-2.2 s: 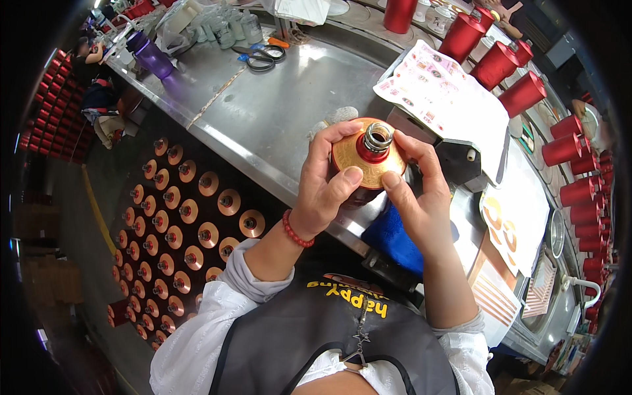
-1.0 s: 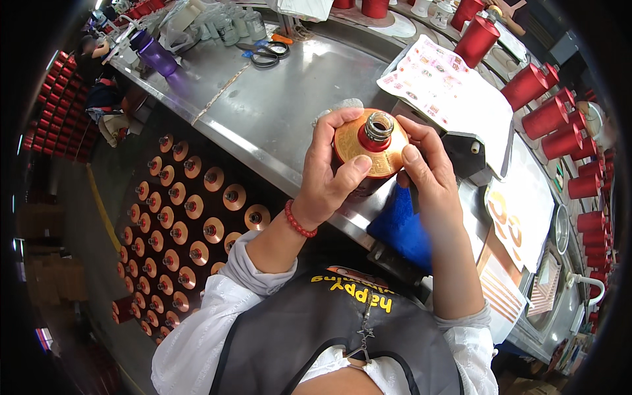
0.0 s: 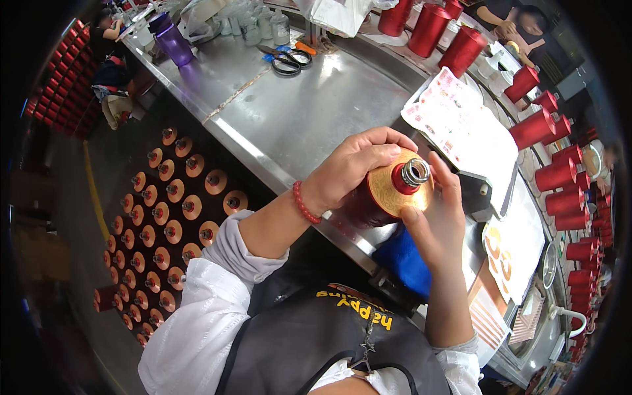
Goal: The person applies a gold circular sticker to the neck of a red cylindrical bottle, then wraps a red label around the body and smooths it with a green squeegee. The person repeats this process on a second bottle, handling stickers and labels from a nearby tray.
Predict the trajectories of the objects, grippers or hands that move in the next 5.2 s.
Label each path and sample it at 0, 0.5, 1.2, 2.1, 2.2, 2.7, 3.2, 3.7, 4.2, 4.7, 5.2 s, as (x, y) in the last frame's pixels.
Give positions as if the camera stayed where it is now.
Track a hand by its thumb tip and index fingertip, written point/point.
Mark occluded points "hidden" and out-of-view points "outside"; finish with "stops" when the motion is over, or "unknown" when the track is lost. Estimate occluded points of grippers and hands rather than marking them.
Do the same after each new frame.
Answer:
green squeegee: hidden hidden hidden (449, 222) (447, 222) (448, 212) hidden hidden hidden (402, 209) (454, 194)
left hand: (393, 147)/(413, 147) (407, 149)/(413, 154) (391, 231)/(407, 226) (395, 221)/(383, 148) (394, 220)/(381, 149) (394, 217)/(381, 158) (398, 225)/(379, 170) (377, 210)/(378, 194) (386, 205)/(371, 167) (394, 224)/(368, 139) (389, 232)/(374, 139)
right hand: (402, 207)/(430, 157) (404, 213)/(436, 157) (388, 226)/(426, 160) (444, 221)/(451, 208) (441, 220)/(449, 207) (444, 215)/(452, 185) (426, 220)/(423, 194) (413, 226)/(415, 196) (417, 223)/(410, 201) (412, 243)/(408, 229) (447, 178)/(454, 172)

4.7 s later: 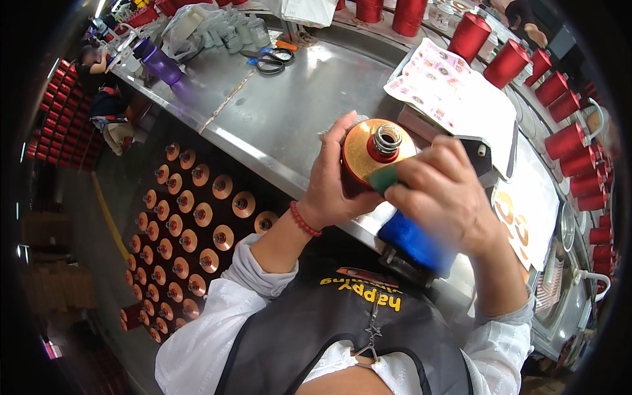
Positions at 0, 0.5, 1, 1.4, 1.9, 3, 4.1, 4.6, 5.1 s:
red bottle with gold top: (376, 158) (378, 162) (395, 170) (396, 173) (397, 170) (384, 162) (389, 158) (392, 156) (397, 156)
green squeegee: (389, 178) (444, 156) (432, 147) (431, 146) (429, 132) (438, 153) (433, 169) stops
left hand: (388, 196)/(348, 117) (382, 203)/(354, 116) (382, 200)/(369, 117) (397, 206)/(377, 125) (400, 201)/(382, 126) (359, 156)/(367, 117) (386, 162)/(382, 115) (401, 173)/(373, 122) (398, 171)/(379, 115)
right hand: (407, 212)/(397, 197) (433, 140)/(440, 134) (428, 127)/(434, 121) (426, 125)/(429, 114) (428, 121)/(433, 110) (437, 133)/(425, 116) (409, 161)/(413, 132) (408, 159)/(413, 126) (411, 162)/(419, 130)

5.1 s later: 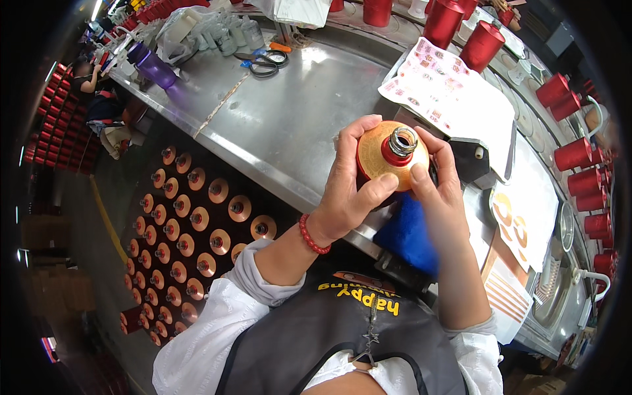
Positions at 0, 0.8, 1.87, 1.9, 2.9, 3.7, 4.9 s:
green squeegee: (433, 174) (461, 193) (392, 170) (391, 171) (429, 178) hidden (461, 180)
left hand: (392, 177)/(373, 120) (397, 179)/(372, 120) (405, 181)/(377, 120) (405, 181)/(377, 120) (386, 192)/(405, 179) (394, 201)/(413, 188) (398, 200)/(373, 114)
right hand: (406, 168)/(414, 134) (448, 193)/(455, 173) (408, 187)/(401, 171) (409, 187)/(401, 171) (390, 195)/(421, 130) (395, 190)/(423, 137) (427, 191)/(442, 151)

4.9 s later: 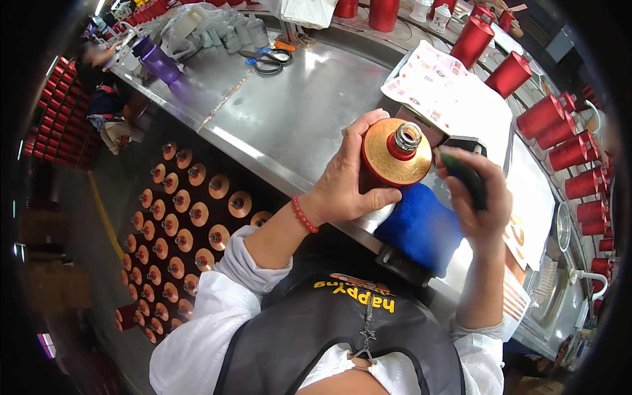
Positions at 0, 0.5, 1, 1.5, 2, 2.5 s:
green squeegee: (462, 177) (400, 185) (392, 180) (400, 196) (450, 161) (443, 138)
left hand: (401, 195)/(378, 112) (410, 195)/(375, 130) (414, 193)/(373, 134) (414, 195)/(372, 135) (412, 195)/(368, 135) (406, 204)/(371, 133)
right hand: (429, 187)/(444, 149) (419, 209)/(417, 192) (407, 203)/(403, 184) (418, 211)/(412, 193) (451, 150)/(459, 145) (436, 128)/(440, 115)

